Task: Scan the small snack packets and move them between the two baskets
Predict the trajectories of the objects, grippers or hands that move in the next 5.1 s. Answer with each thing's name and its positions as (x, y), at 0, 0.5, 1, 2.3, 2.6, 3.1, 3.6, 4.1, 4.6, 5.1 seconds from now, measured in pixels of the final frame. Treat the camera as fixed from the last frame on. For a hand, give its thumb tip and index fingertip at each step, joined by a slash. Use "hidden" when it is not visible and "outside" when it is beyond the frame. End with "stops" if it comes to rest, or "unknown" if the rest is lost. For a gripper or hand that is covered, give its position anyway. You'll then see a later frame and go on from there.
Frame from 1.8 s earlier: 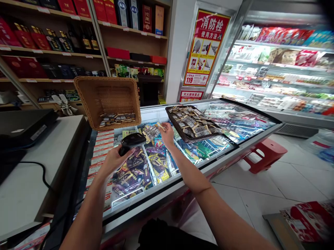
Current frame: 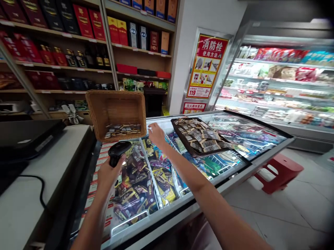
black handheld barcode scanner: hidden (118, 152) (123, 149) (137, 155) (134, 153) (130, 151) (115, 151) (118, 151) (130, 150) (141, 155)
small brown-and-gold snack packet: hidden (129, 126) (160, 138) (169, 137) (195, 125) hidden hidden hidden hidden hidden
small brown-and-gold snack packet: hidden hidden hidden hidden hidden hidden hidden (134, 132) (164, 145) (172, 139)
right hand: (150, 129)/(148, 128) (131, 133)/(133, 128) (155, 139)/(157, 141) (165, 136)/(167, 138) (190, 125)/(194, 123) (199, 127)/(204, 123) (131, 134)/(135, 129) (140, 136)/(134, 134) (165, 142)/(164, 141) (166, 139)/(170, 137)

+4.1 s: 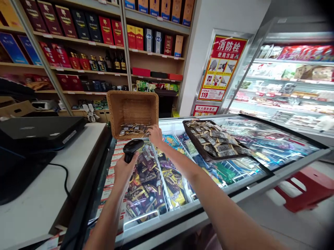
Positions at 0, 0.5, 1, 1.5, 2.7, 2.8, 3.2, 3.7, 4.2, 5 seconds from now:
black handheld barcode scanner: (133, 147) (144, 147) (153, 153) (155, 154) (140, 146) (134, 146) (126, 146) (127, 147) (144, 148) (153, 152)
small brown-and-gold snack packet: (147, 131) (176, 145) (184, 140) (185, 139) hidden hidden hidden hidden hidden hidden
small brown-and-gold snack packet: hidden hidden hidden hidden hidden hidden hidden (129, 131) (169, 139) (175, 142)
left hand: (139, 152)/(134, 161) (150, 156)/(140, 162) (157, 164)/(145, 169) (160, 165)/(146, 170) (144, 151)/(137, 163) (142, 150)/(135, 161) (132, 150)/(129, 159) (132, 151)/(130, 160) (150, 156)/(141, 163) (157, 163)/(147, 167)
right hand: (151, 134)/(146, 132) (177, 142)/(176, 141) (178, 139)/(182, 138) (180, 139)/(183, 137) (235, 129)/(235, 126) (211, 123)/(211, 119) (136, 130)/(137, 126) (130, 137)/(129, 133) (167, 140)/(169, 137) (183, 136)/(183, 136)

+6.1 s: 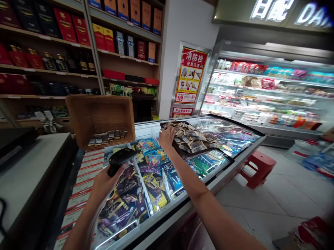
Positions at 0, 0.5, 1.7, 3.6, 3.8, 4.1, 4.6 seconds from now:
black handheld barcode scanner: (121, 158) (99, 159) (127, 159) (121, 159) (114, 159) (105, 159) (106, 159)
left hand: (125, 165)/(117, 177) (107, 162)/(105, 174) (134, 170)/(124, 178) (127, 166)/(115, 181) unknown
right hand: (161, 133)/(160, 131) (113, 139)/(117, 139) (158, 137)/(160, 143) (196, 124)/(197, 125) (165, 122)/(164, 123) (118, 138)/(120, 135) (120, 137)/(120, 128)

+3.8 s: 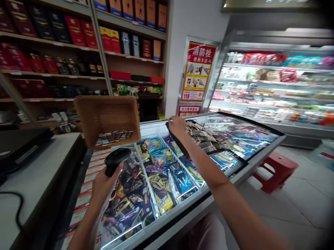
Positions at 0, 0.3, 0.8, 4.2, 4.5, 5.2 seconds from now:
black handheld barcode scanner: (119, 159) (110, 159) (112, 159) (106, 158) (120, 156) (134, 163)
small brown-and-gold snack packet: hidden hidden hidden (131, 140) (163, 141) (161, 147)
right hand: (170, 121)/(169, 122) (123, 137)/(126, 135) (125, 137)/(125, 128) (131, 139)/(136, 140) (161, 137)/(164, 142) (164, 137)/(167, 143)

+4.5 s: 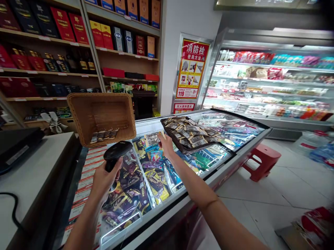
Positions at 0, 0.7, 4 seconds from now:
black handheld barcode scanner: (117, 151) (131, 158) (137, 160)
left hand: (124, 157)/(119, 167) (134, 168)/(126, 175) (142, 171)/(130, 176)

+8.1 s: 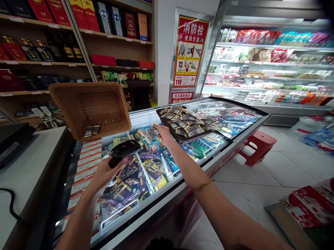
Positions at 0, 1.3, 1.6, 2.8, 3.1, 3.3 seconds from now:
black handheld barcode scanner: (124, 150) (121, 148) (119, 148) (72, 154) (88, 148) (120, 147)
small brown-and-gold snack packet: (150, 134) (165, 114) hidden hidden hidden hidden
left hand: (130, 161)/(122, 167) (126, 160)/(116, 169) (126, 158)/(114, 169) (84, 157)/(85, 163) (98, 151)/(94, 163) (124, 155)/(115, 164)
right hand: (151, 124)/(154, 128) (170, 112)/(170, 115) (192, 110)/(195, 108) unknown

